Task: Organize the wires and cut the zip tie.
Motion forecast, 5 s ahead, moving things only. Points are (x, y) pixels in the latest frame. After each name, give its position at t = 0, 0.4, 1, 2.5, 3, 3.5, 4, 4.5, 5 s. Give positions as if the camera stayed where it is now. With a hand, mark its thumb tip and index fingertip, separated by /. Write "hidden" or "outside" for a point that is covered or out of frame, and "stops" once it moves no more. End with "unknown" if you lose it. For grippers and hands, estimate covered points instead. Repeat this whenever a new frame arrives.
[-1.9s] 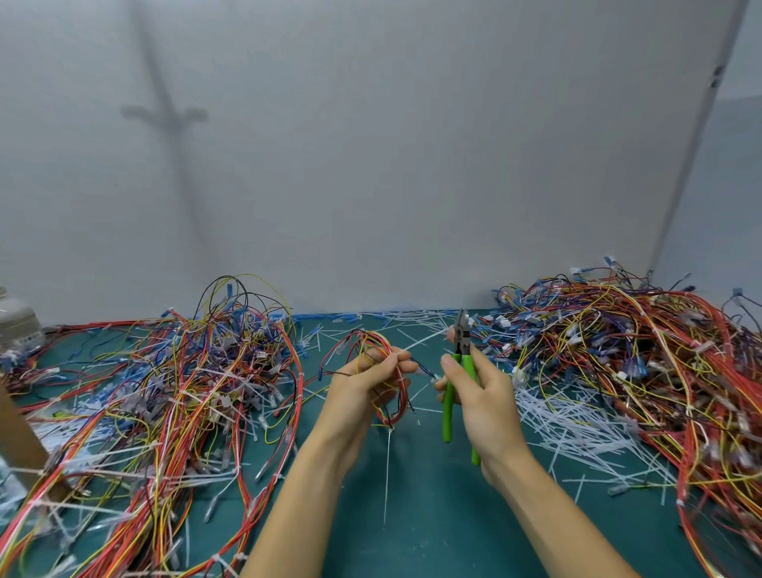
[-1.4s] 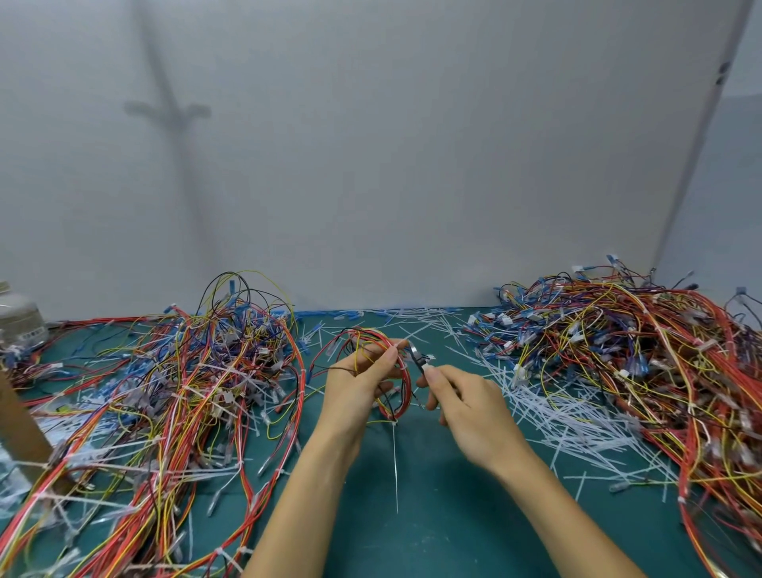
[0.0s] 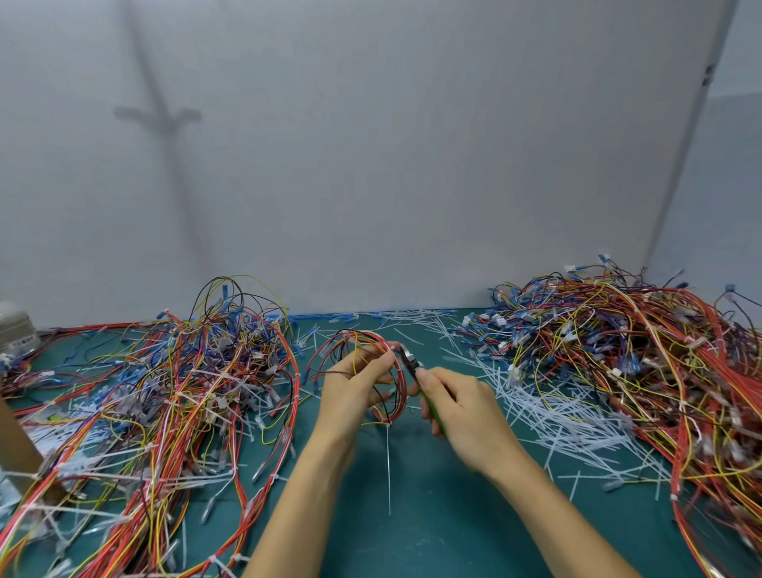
green-handled cutters: (426, 391) (442, 389) (421, 393) (425, 391) (429, 397) (431, 398) (430, 399) (421, 400) (412, 392)
multicolored wire harness: (376, 364) (372, 358) (362, 359) (380, 358) (388, 354) (389, 356) (390, 354) (380, 351) (381, 352)
left hand: (392, 355)/(401, 353) (410, 360)/(388, 345) (380, 349)/(382, 343) (390, 347)/(406, 362) (388, 383)/(393, 393) (398, 377)/(401, 379) (385, 359)/(396, 371) (381, 352)/(394, 370) (378, 348)/(391, 356)
right hand: (419, 368)/(415, 401) (439, 354)/(420, 377) (417, 366)/(401, 392) (418, 372)/(410, 405) (427, 369)/(416, 403) (427, 369)/(416, 403) (427, 369)/(418, 406) (417, 375)/(407, 407) (402, 382)/(399, 411)

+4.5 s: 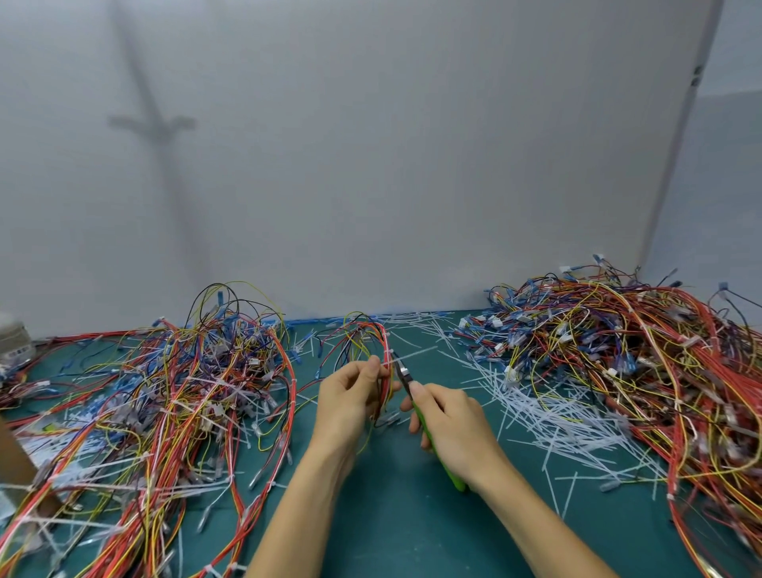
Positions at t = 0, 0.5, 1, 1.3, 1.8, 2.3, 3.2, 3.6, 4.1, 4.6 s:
green-handled cutters: (417, 404) (407, 396) (407, 393) (406, 393) (407, 395) (437, 386) (468, 363) (444, 378) (436, 386) (418, 393)
multicolored wire harness: (375, 355) (376, 356) (381, 355) (384, 356) (388, 359) (397, 363) (423, 368) (407, 373) (382, 379) (387, 368)
left hand: (377, 357)/(390, 374) (373, 352)/(387, 360) (379, 356)/(396, 357) (385, 357)/(398, 358) (384, 361)/(397, 360) (360, 340)/(369, 359) (426, 384)/(430, 391) (411, 374)/(415, 380) (369, 348)/(386, 348) (381, 351)/(383, 348)
right hand: (413, 379)/(403, 411) (397, 386)/(394, 415) (403, 382)/(400, 410) (402, 382)/(402, 411) (403, 383)/(399, 416) (398, 389)/(419, 393) (433, 364)/(438, 347) (423, 375)/(424, 372) (415, 381)/(415, 377) (402, 381)/(402, 401)

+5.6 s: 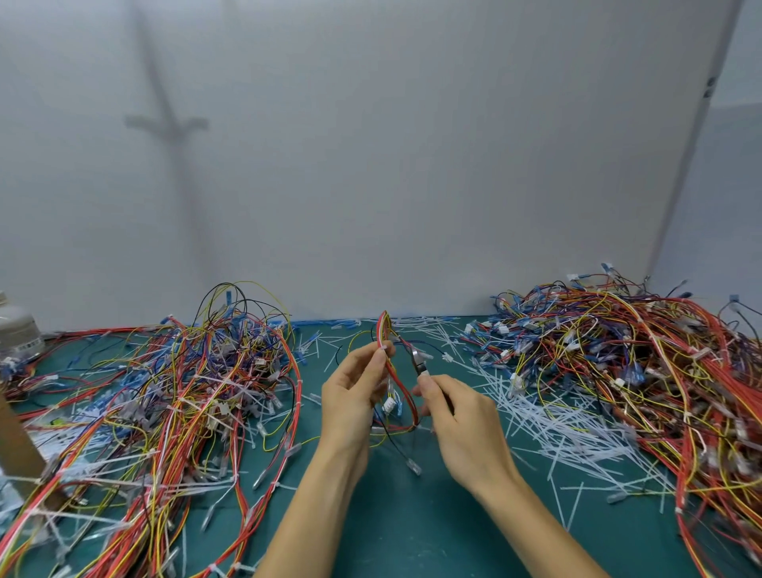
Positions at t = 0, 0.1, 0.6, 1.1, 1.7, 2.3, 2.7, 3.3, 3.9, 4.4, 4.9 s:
green-handled cutters: (430, 385) (437, 390) (452, 376) (459, 374) (467, 374) (445, 377) (412, 391) (410, 393) (416, 395) (445, 382) (457, 382)
multicolored wire harness: (391, 369) (384, 369) (411, 364) (424, 367) (420, 370) (388, 365) (387, 366) (387, 366) (389, 367) (383, 364) (404, 358)
left hand: (385, 355)/(390, 347) (376, 351)/(382, 341) (406, 359)/(413, 348) (422, 374)/(430, 379) (427, 378)/(435, 373) (391, 356)/(388, 350) (387, 355)/(389, 349) (388, 357)/(397, 351) (391, 361)/(399, 354) (379, 360)/(384, 334) (390, 370)/(382, 337)
right hand: (421, 377)/(415, 402) (410, 383)/(412, 393) (422, 378)/(428, 373) (430, 375)/(435, 362) (433, 372)/(446, 366) (435, 365)/(426, 386) (411, 383)/(413, 415) (410, 387)/(412, 417) (413, 382)/(417, 417) (424, 374)/(423, 395) (429, 381)/(431, 377)

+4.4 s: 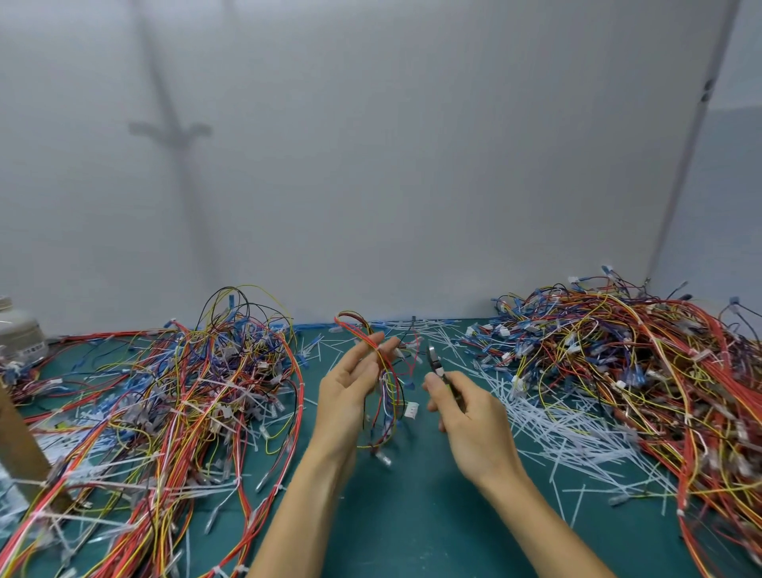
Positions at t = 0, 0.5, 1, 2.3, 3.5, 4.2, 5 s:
green-handled cutters: (446, 384) (457, 384) (493, 371) (429, 415) (486, 435) stops
multicolored wire harness: (385, 367) (406, 361) (430, 345) (349, 399) (380, 406) (417, 438) (417, 416)
left hand: (380, 363)/(386, 337) (391, 373)/(383, 340) (341, 391)/(317, 367) (308, 359)/(358, 359) (360, 347)/(385, 362) (395, 407)/(416, 419) (418, 383)/(424, 363)
right hand: (426, 376)/(424, 398) (430, 384)/(433, 380) (469, 363)/(469, 360) (419, 391)/(405, 408) (444, 392)/(443, 385) (452, 371)/(436, 372) (419, 389)/(421, 384)

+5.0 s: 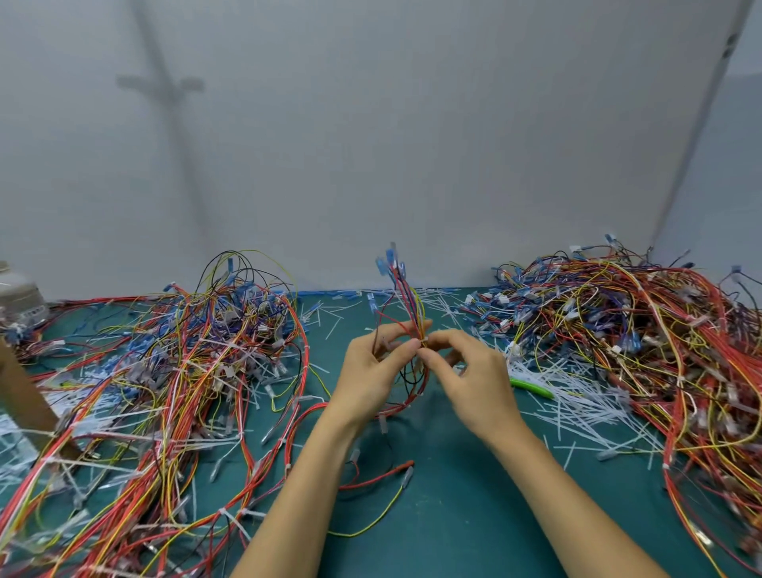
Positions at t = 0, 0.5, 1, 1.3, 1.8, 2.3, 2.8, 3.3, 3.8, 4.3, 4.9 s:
multicolored wire harness: (414, 375) (422, 369) (421, 360) (434, 360) (443, 355) (408, 361) (404, 372) (422, 375) (436, 376) (405, 362) (439, 363)
left hand: (416, 344)/(422, 325) (380, 311)/(391, 302) (402, 324)/(415, 331) (434, 352)/(448, 332) (427, 348)/(405, 314) (414, 326)/(431, 312) (422, 336)/(418, 301) (401, 322)/(392, 307) (442, 370)/(445, 362) (399, 333)/(403, 320) (418, 337)/(433, 345)
right hand: (418, 350)/(420, 345) (459, 327)/(459, 316) (477, 312)/(476, 300) (455, 317)/(455, 290) (456, 315)/(476, 287) (461, 311)/(454, 283) (405, 376)/(408, 355) (424, 346)/(422, 335) (435, 334)/(426, 335) (419, 348)/(417, 346) (427, 349)/(415, 338)

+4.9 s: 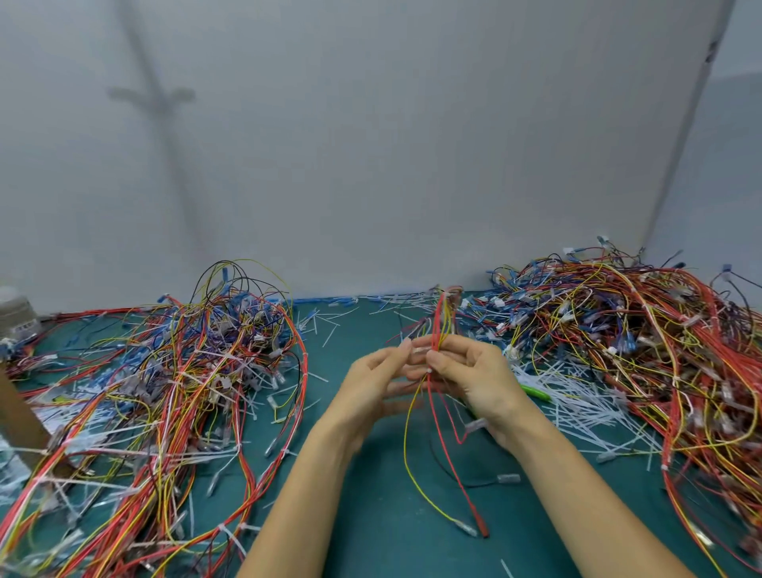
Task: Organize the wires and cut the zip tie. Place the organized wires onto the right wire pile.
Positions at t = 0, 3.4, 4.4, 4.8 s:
multicolored wire harness: (436, 369) (614, 299) stops
multicolored wire harness: (305, 371) (305, 371) (298, 348) (342, 363)
left hand: (415, 344)/(430, 351) (492, 272)/(499, 268) (303, 355)/(299, 350) (359, 338)/(355, 336)
right hand: (424, 355)/(412, 345) (444, 378)/(446, 349) (439, 382)/(424, 371) (431, 374)/(417, 369)

